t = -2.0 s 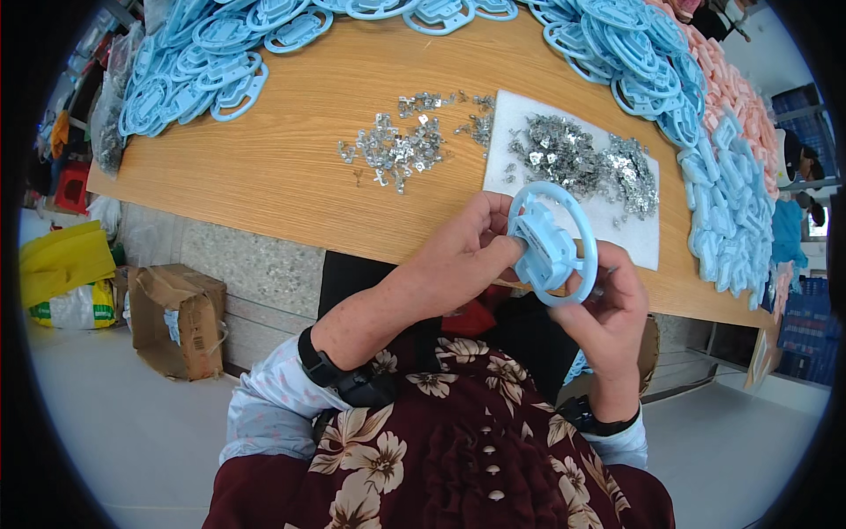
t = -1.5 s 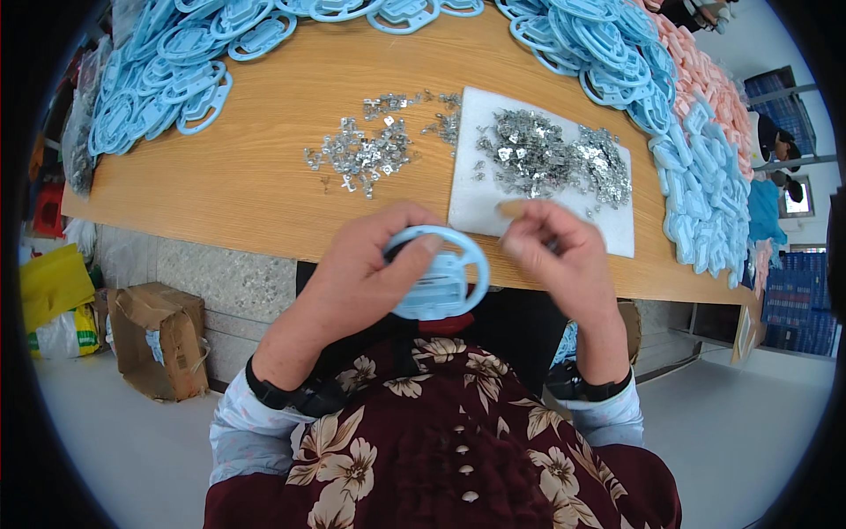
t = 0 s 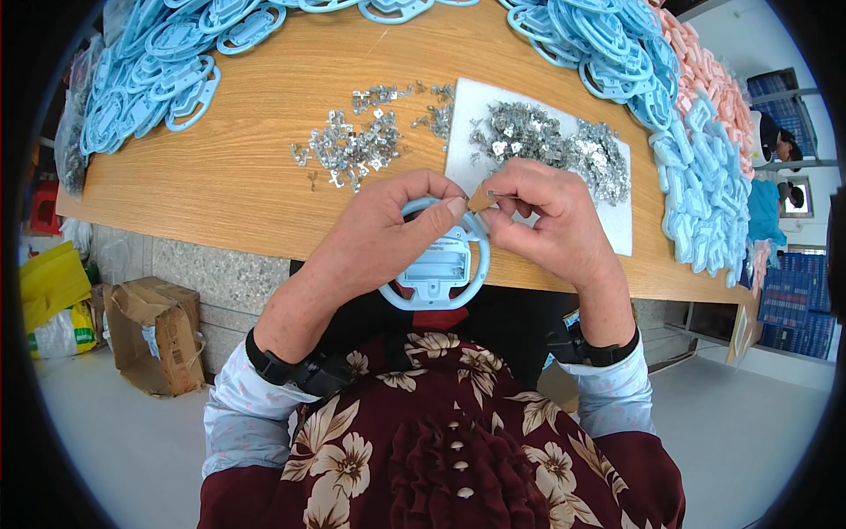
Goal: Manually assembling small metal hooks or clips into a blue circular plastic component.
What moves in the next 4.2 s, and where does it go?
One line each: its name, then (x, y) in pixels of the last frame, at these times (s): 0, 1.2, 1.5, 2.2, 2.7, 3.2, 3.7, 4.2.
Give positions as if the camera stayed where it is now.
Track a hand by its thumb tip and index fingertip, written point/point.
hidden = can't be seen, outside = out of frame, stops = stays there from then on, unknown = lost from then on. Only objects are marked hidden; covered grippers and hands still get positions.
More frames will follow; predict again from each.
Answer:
light blue plastic wheel: (435, 255) (524, 247) (620, 331) hidden hidden hidden hidden hidden
light blue plastic wheel: (394, 7) (394, 7) (394, 7) outside (497, 202) (488, 239) (503, 254) (454, 261)
thin metal pick tool: (508, 200) hidden hidden hidden hidden (561, 232) (555, 212) (549, 194)
left hand: (455, 207)/(456, 207) (453, 151)/(473, 141) (355, 32)/(356, 25) (397, 5)/outside (458, 208)/(497, 158) (447, 238)/(474, 194) (471, 216)/(489, 217) (462, 216)/(461, 225)
right hand: (490, 221)/(489, 200) (571, 242)/(555, 234) (642, 331)/(635, 334) (661, 310)/(654, 306) (551, 223)/(530, 200) (528, 238)/(512, 237) (537, 255)/(523, 256) (544, 201)/(546, 189)

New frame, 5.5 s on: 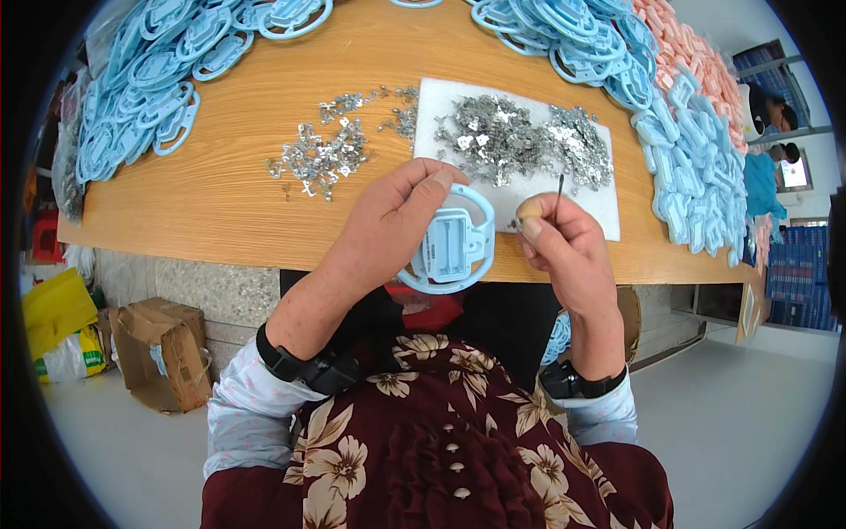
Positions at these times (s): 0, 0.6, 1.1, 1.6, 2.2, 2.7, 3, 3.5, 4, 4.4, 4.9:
light blue plastic wheel: (444, 239) (456, 223) (463, 242) (466, 224) (468, 227) (477, 259) (457, 265) (410, 308) (336, 300) (330, 297) (355, 282)
thin metal pick tool: (558, 201) (539, 215) (536, 236) (540, 225) (549, 242) (543, 220) (549, 234) (506, 239) (330, 185) (382, 201) (428, 179)
small metal spring clip: (514, 222) (501, 244) (499, 259) hidden hidden hidden hidden hidden hidden hidden hidden
small metal tab clip: hidden hidden hidden hidden hidden hidden hidden hidden (305, 187) (365, 212) (376, 192)
left hand: (445, 177)/(461, 190) (446, 176)/(459, 178) (466, 219)/(474, 185) (469, 204)/(458, 185) (467, 206)/(461, 175) (460, 243)/(480, 202) (441, 234)/(473, 217) (400, 274)/(432, 245) (334, 286)/(351, 241) (323, 216)/(351, 229) (368, 207)/(383, 214)
right hand: (527, 226)/(517, 225) (508, 241)/(505, 246) (511, 256)/(511, 256) (511, 217)/(510, 197) (518, 223)/(525, 194) (507, 226)/(489, 219) (502, 243)/(495, 223) (456, 251)/(458, 231) (341, 197)/(354, 191) (381, 204)/(377, 193) (392, 211)/(399, 204)

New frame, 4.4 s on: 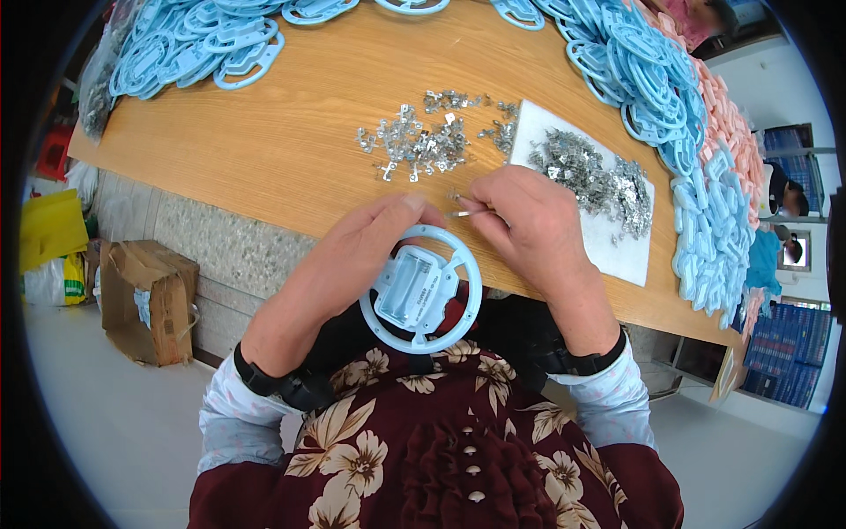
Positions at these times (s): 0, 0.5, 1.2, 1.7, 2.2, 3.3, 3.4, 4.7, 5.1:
light blue plastic wheel: (419, 290) (451, 279) (441, 268) (447, 245) (467, 260) (477, 264) (478, 262) stops
thin metal pick tool: (478, 206) (529, 198) (503, 192) (591, 213) (551, 207) (544, 230) (544, 229) (564, 247) (544, 226)
small metal tab clip: (461, 213) (481, 197) hidden hidden hidden hidden hidden hidden hidden
small metal spring clip: hidden hidden hidden hidden (536, 194) (515, 220) (516, 219) (529, 233) hidden
left hand: (419, 206)/(436, 225) (473, 209)/(478, 219) (452, 214)/(457, 216) (440, 205)/(452, 204) (478, 212)/(492, 209) (504, 213)/(503, 222) (503, 210)/(502, 219) (488, 210)/(498, 210) (485, 203)/(492, 204)
right hand: (474, 208)/(478, 198) (491, 219)/(491, 213) (497, 195)/(504, 195) (570, 215)/(575, 202) (540, 209)/(545, 196) (527, 234)/(533, 225) (528, 233)/(534, 224) (538, 240)/(536, 236) (510, 237)/(514, 237)

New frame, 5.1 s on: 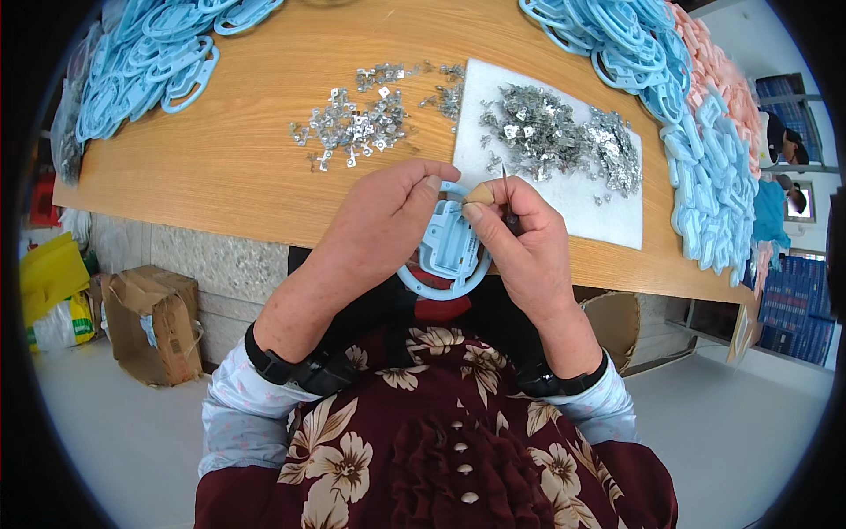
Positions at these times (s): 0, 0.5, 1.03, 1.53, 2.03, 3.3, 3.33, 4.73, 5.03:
light blue plastic wheel: (444, 239) (446, 240) (447, 240) (446, 242) (464, 237) (491, 231) (490, 227) (420, 211) (429, 226)
thin metal pick tool: (506, 194) (487, 242) (498, 228) (508, 214) (518, 200) (556, 221) (559, 213) (484, 152) (490, 160)
left hand: (435, 177)/(448, 177) (433, 178)/(448, 180) (436, 178)/(450, 180) (434, 184)/(445, 183) (438, 177)/(463, 174) (448, 228)/(463, 183) (449, 233)/(461, 183) (386, 185)/(401, 152) (413, 210)/(410, 185)
right hand: (467, 212)/(473, 211) (486, 244)/(475, 216) (507, 240)/(491, 215) (505, 240)/(487, 225) (520, 221)/(502, 219) (510, 258)/(513, 229) (508, 254)/(512, 228) (474, 200)/(482, 193) (469, 215)/(481, 207)

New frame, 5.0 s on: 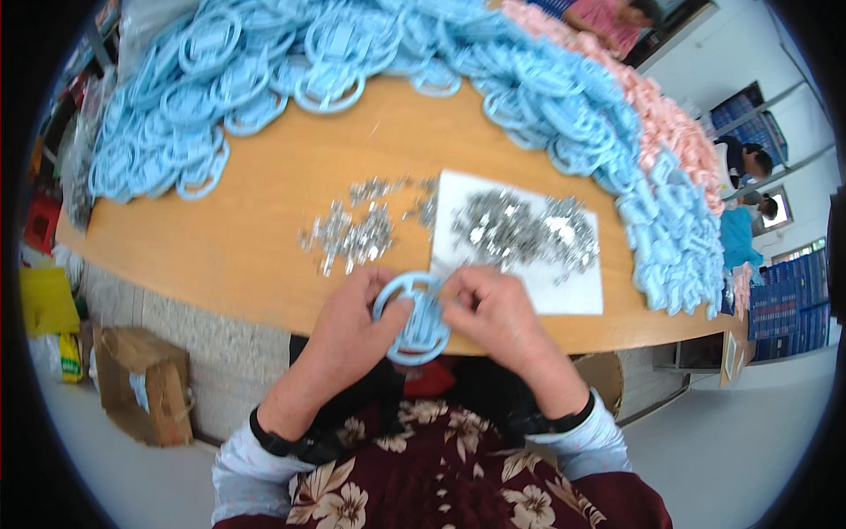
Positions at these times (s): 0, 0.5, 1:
thin metal pick tool: (460, 263) (468, 273) (441, 284)

